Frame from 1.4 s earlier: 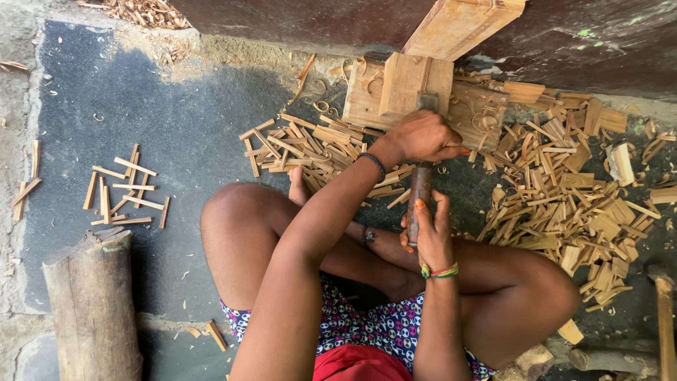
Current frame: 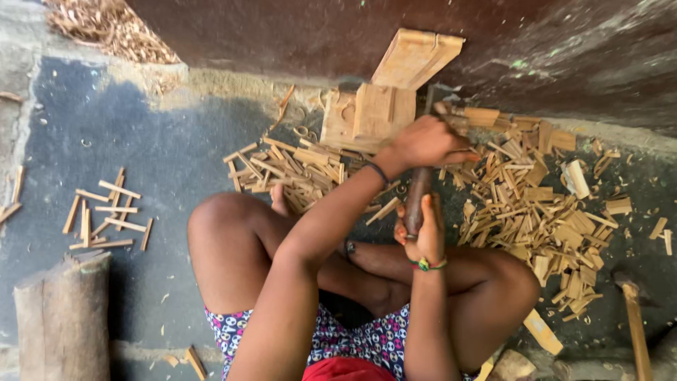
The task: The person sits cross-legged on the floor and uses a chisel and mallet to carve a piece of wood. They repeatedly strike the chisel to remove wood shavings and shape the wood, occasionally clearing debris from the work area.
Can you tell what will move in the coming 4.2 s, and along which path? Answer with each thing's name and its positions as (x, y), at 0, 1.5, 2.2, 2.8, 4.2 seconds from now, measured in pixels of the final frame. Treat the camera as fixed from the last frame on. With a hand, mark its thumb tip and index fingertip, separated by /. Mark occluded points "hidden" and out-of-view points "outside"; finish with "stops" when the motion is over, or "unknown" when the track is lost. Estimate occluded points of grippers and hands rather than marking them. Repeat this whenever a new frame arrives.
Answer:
wooden-handled chisel: (423, 165) (405, 189) (403, 184) (401, 180) (413, 162)
left hand: (472, 162)/(462, 153) (443, 178)/(423, 175) (438, 168)/(425, 168) (436, 165)/(426, 165) (429, 152)/(416, 144)
right hand: (430, 195)/(416, 195) (412, 218)/(409, 219) (410, 212)/(408, 214) (402, 207)/(403, 210) (416, 192)/(410, 192)

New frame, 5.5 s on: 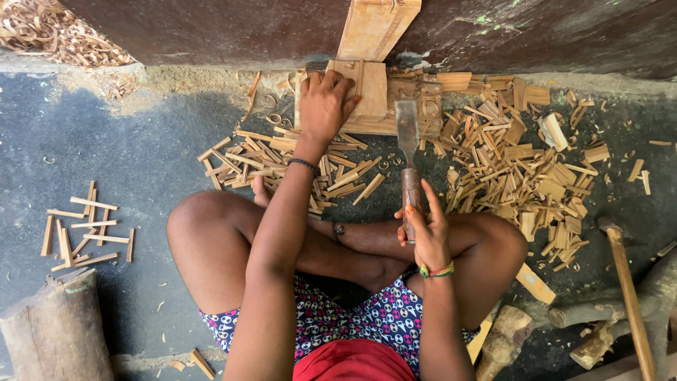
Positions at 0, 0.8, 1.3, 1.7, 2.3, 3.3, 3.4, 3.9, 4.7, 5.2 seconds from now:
wooden-handled chisel: (409, 169) (386, 168) (384, 165) (381, 162) (377, 154) (364, 121) (365, 129) (444, 151) (421, 168) (404, 168)
left hand: (359, 99)/(350, 85) (420, 153)/(399, 152) (418, 145)/(401, 149) (416, 144)/(400, 146) (412, 138)/(393, 140) (405, 100)/(393, 99) (404, 101)/(390, 99) (371, 112)/(360, 93) (363, 102)/(354, 88) (406, 121)/(392, 80)
right hand: (409, 208)/(422, 180) (399, 199)/(400, 176) (396, 196)/(398, 173) (390, 193)/(395, 170) (382, 185)/(390, 161) (369, 146)/(373, 125) (375, 149)/(376, 129) (449, 179)/(448, 160) (424, 202)/(431, 183) (412, 202)/(413, 182)

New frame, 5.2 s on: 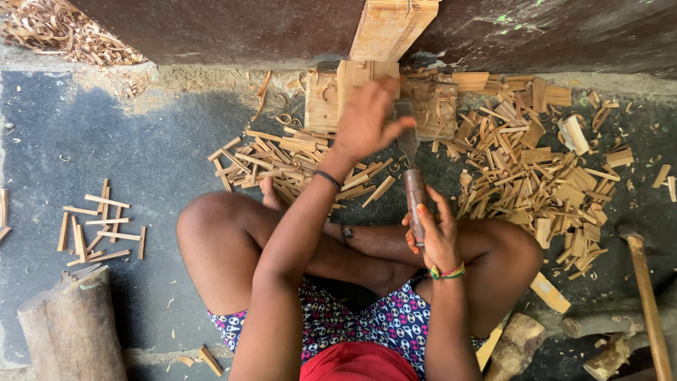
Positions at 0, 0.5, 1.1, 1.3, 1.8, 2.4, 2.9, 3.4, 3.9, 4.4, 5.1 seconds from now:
wooden-handled chisel: (413, 171) (394, 169) (389, 159) (389, 153) (383, 140) (373, 119) (422, 131) (516, 190) (507, 223) (496, 222) (534, 215)
thin wooden stick: (370, 74) (370, 74) (370, 74) (370, 74) (370, 74) (370, 74) (370, 74) (360, 84) (261, 150) (156, 167) (78, 251)
left hand: (416, 124)/(403, 82) (429, 153)/(409, 152) (422, 139)/(405, 141) (422, 135)/(402, 137) (418, 123)/(397, 124) (411, 102)/(390, 105) (374, 104)/(356, 90) (356, 102)/(348, 100) (244, 199)/(240, 190) (134, 236)/(135, 227) (85, 275)/(66, 280)
right hand: (420, 206)/(422, 185) (408, 201)/(406, 181) (399, 191)/(398, 174) (397, 185)/(397, 171) (391, 170)/(391, 158) (376, 150)/(378, 137) (417, 174)/(420, 159) (486, 229)/(506, 216) (489, 263)/(503, 253) (489, 259)/(511, 259) (521, 250)/(533, 251)

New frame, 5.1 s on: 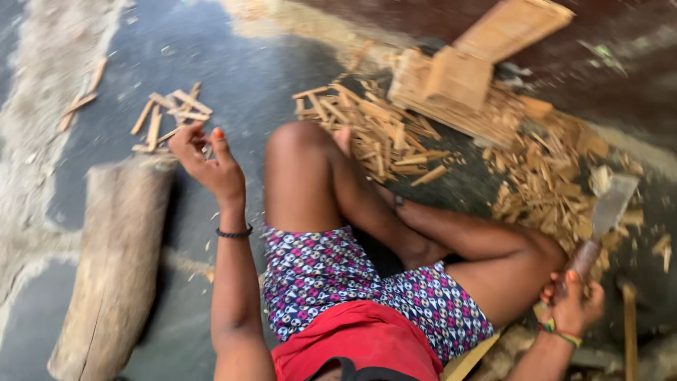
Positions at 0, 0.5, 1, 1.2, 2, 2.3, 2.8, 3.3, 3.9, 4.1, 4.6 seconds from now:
wooden-handled chisel: (594, 239) (608, 250) (613, 239) (610, 237) (620, 248) (622, 253) (617, 248) (599, 251) (575, 220) (558, 183) (478, 163)
thin wooden stick: (171, 133) (217, 131) stops
thin wooden stick: (311, 92) (314, 87) (318, 81) (322, 84) (427, 91) (472, 94) (476, 79) (480, 83) (487, 79) (499, 69) (499, 69)
left hand: (222, 124)/(204, 122) (354, 80)/(360, 77) (312, 82)/(311, 72) (323, 78)/(320, 60) (410, 51)/(422, 51) (487, 68)/(491, 70) (477, 71)/(496, 58) (474, 102)/(483, 87) (476, 95)/(488, 74) (486, 109)/(500, 64) (521, 162)/(502, 156)
right hand: (574, 269)/(583, 276) (582, 280)/(586, 283) (589, 269)/(587, 273) (591, 263)/(584, 268) (598, 280)/(592, 286) (598, 283)/(586, 280) (594, 277)/(590, 280) (575, 281)/(585, 283) (557, 258)/(563, 252) (531, 221)/(546, 209) (466, 192)/(481, 176)

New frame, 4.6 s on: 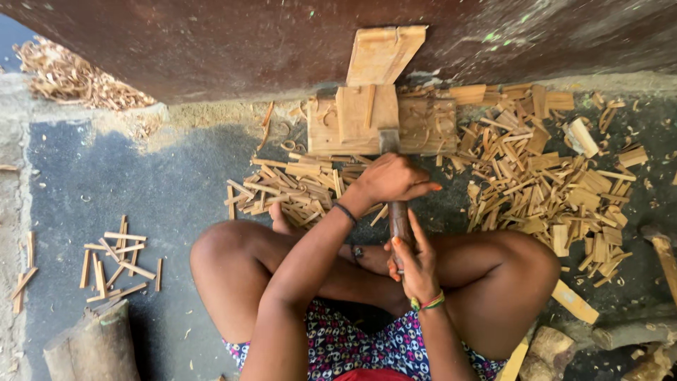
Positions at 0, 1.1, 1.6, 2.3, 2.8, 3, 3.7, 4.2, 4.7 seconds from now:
wooden-handled chisel: (397, 201) (390, 193) (386, 184) (386, 167) (392, 150) (393, 150) (422, 144) (434, 187) (435, 187)
thin wooden stick: (370, 107) (370, 107) (370, 107) (370, 107) (370, 107) (370, 107) (370, 107) (386, 108) (385, 103)
left hand: (437, 191)/(419, 185) (430, 176)/(413, 176) (427, 170)/(414, 167) (426, 152)/(409, 153) (436, 132)/(417, 132) (437, 127)/(420, 127) (392, 141)/(379, 139) (394, 136)/(385, 104) (395, 136)/(389, 112)
right hand: (395, 238)/(409, 208) (400, 229)/(404, 207) (392, 218)/(398, 197) (389, 197)/(397, 176) (392, 176)/(401, 155) (391, 171)/(398, 148) (425, 182)/(427, 161) (436, 223)/(444, 202) (436, 222)/(445, 201)

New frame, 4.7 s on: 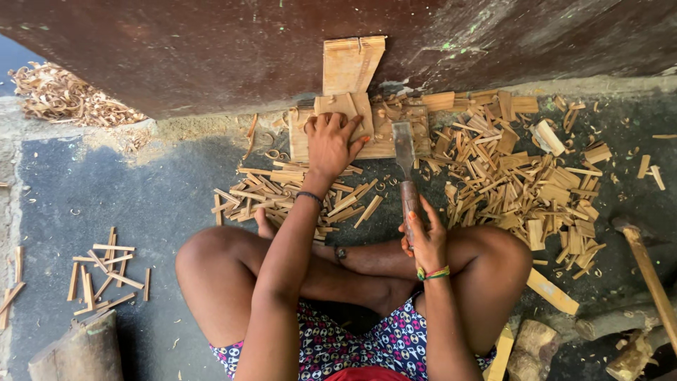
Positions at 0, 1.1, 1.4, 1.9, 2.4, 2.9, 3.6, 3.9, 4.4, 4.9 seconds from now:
wooden-handled chisel: (407, 182) (394, 190) (383, 191) (376, 186) (368, 164) (361, 154) (395, 188) (401, 187) (388, 194) (384, 192)
left hand: (366, 137)/(359, 116) (406, 167)/(400, 132) (417, 179)/(401, 174) (409, 169)/(391, 172) (403, 147)/(388, 151) (394, 124)/(385, 124) (350, 135)/(333, 108) (351, 136)/(338, 109) (418, 181)/(409, 166) (415, 174)/(398, 174)
right hand: (411, 213)/(418, 195) (402, 221)/(405, 202) (396, 220)/(396, 202) (389, 215)/(388, 198) (375, 191)/(376, 180) (373, 174)/(368, 163) (404, 220)/(408, 204) (412, 218)/(412, 203) (404, 221)/(400, 208) (401, 217)/(395, 205)

